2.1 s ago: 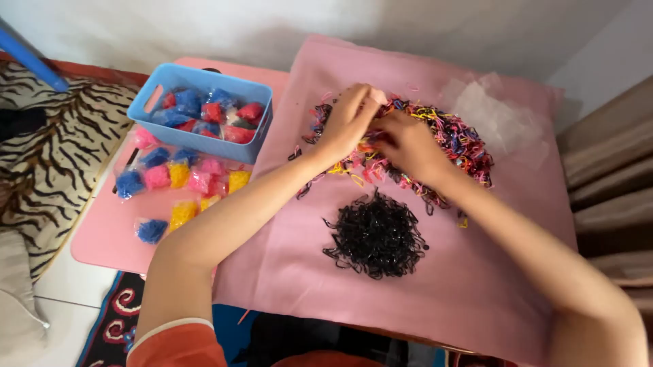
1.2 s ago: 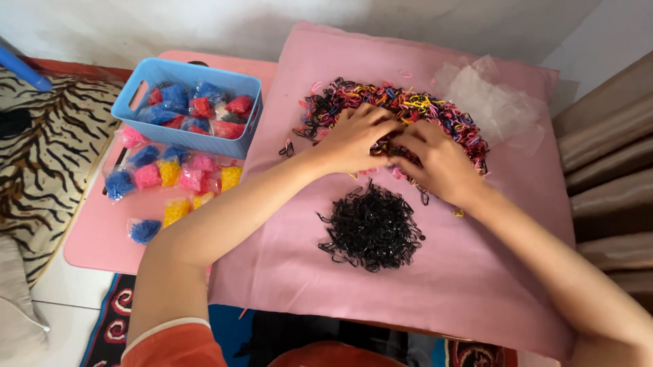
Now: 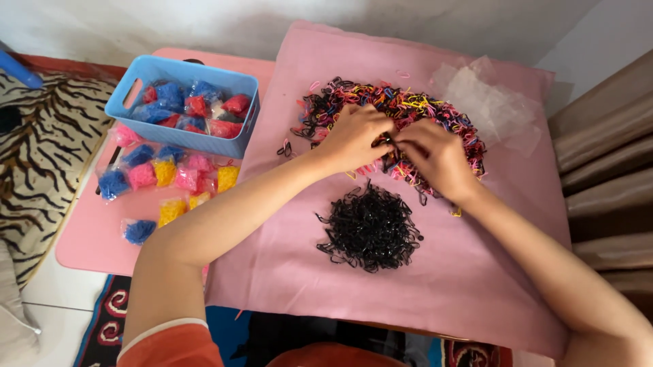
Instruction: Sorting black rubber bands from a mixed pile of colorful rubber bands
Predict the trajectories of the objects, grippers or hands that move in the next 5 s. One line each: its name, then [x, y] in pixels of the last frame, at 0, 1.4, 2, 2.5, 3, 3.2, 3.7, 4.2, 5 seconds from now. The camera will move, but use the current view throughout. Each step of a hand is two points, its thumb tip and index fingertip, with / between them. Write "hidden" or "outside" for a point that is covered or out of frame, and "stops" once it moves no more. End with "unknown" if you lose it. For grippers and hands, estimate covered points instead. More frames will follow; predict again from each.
left hand: [389, 150]/[391, 136] [397, 137]/[394, 112] [393, 138]/[393, 133] [405, 142]/[401, 134] [395, 131]/[395, 130] [400, 137]/[398, 136] [395, 139]/[397, 109] [389, 137]/[391, 127] [393, 137]/[398, 126]
right hand: [398, 143]/[393, 140] [402, 176]/[388, 169] [418, 132]/[420, 125] [409, 140]/[408, 133] [429, 120]/[421, 111] [411, 138]/[409, 131] [417, 129]/[416, 118] [424, 130]/[426, 121] [403, 175]/[391, 163]

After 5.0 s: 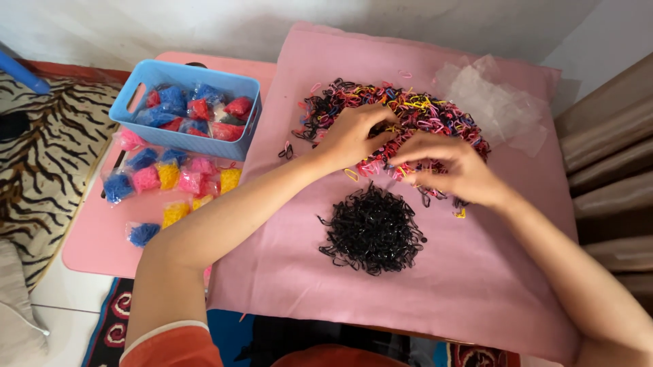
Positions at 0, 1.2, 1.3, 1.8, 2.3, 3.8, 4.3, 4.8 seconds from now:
left hand: [395, 136]/[399, 125] [395, 146]/[402, 126] [396, 164]/[394, 134] [389, 142]/[396, 132] [392, 148]/[404, 130] [390, 146]/[411, 118] [395, 141]/[395, 134] [389, 125]/[386, 122]
right hand: [404, 175]/[392, 163] [423, 134]/[419, 130] [410, 146]/[417, 126] [428, 132]/[427, 125] [411, 139]/[411, 135] [404, 140]/[403, 136] [415, 131]/[411, 127] [396, 189]/[375, 165]

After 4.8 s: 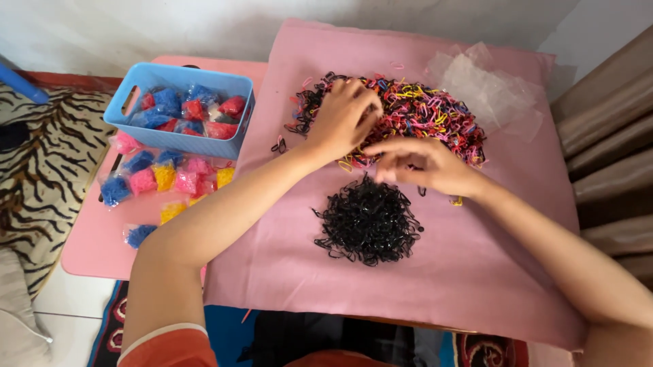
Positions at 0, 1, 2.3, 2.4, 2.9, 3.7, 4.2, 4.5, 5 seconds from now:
left hand: [379, 114]/[377, 111] [372, 84]/[379, 89] [416, 130]/[431, 131] [409, 129]/[425, 127] [423, 174]/[423, 164] [426, 166]/[423, 164] [423, 168]/[421, 164] [423, 171]/[420, 166] [422, 158]/[417, 156]
right hand: [387, 176]/[365, 152] [384, 127]/[378, 122] [460, 170]/[457, 168] [462, 147]/[455, 142] [453, 159]/[452, 154] [456, 173]/[462, 167] [435, 181]/[432, 176] [435, 173]/[435, 165] [440, 165]/[441, 162]

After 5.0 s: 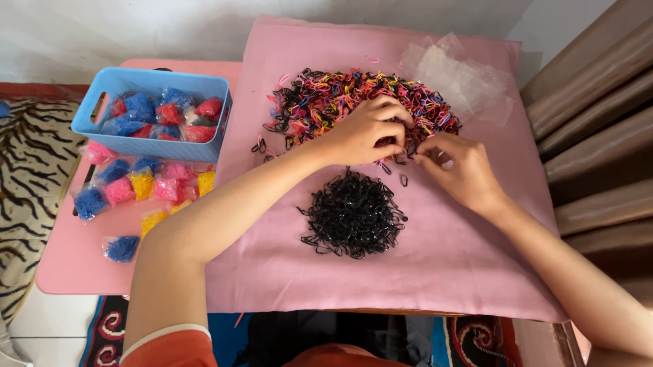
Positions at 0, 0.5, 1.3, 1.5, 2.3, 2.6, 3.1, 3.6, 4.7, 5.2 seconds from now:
left hand: [400, 149]/[395, 148] [381, 159]/[391, 150] [384, 144]/[395, 132] [382, 141]/[416, 120] [387, 149]/[392, 143] [386, 148]/[389, 144] [385, 145]/[395, 137] [398, 153]/[406, 147] [397, 148]/[392, 145] [395, 147]/[392, 145]
right hand: [417, 155]/[418, 152] [406, 186]/[406, 179] [386, 170]/[387, 164] [398, 174]/[396, 173] [404, 164]/[405, 155] [403, 162]/[405, 155] [434, 155]/[430, 144] [436, 164]/[436, 158] [428, 160]/[426, 156] [411, 156]/[412, 151]

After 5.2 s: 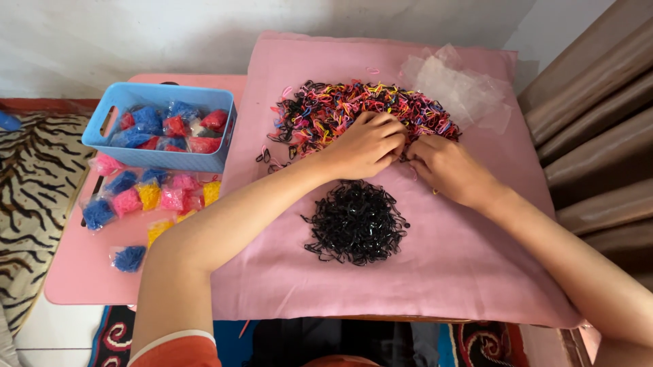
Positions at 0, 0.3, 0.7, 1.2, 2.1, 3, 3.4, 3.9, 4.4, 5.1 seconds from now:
left hand: [397, 155]/[394, 154] [395, 154]/[392, 153] [392, 149]/[404, 132] [404, 173]/[422, 161] [403, 166]/[419, 140] [405, 164]/[422, 136] [410, 147]/[409, 148] [408, 147]/[407, 147] [420, 160]/[411, 147] [426, 160]/[418, 146]
right hand: [412, 164]/[413, 159] [417, 165]/[419, 161] [423, 147]/[415, 138] [426, 144]/[420, 125] [435, 150]/[430, 141] [426, 150]/[429, 142] [425, 150]/[425, 143] [434, 147]/[434, 139] [424, 147]/[423, 141] [434, 141]/[431, 137]

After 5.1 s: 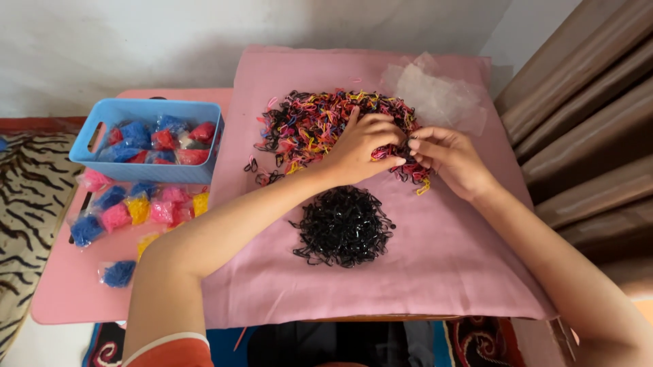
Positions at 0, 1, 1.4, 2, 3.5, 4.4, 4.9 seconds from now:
left hand: [405, 162]/[398, 149] [394, 160]/[390, 157] [392, 160]/[387, 154] [358, 125]/[383, 115] [390, 167]/[396, 140] [393, 174]/[403, 163] [390, 173]/[403, 159]
right hand: [414, 145]/[410, 141] [399, 160]/[398, 144] [402, 167]/[399, 160] [365, 166]/[339, 159] [415, 138]/[410, 130] [422, 158]/[415, 146] [423, 153]/[415, 143]

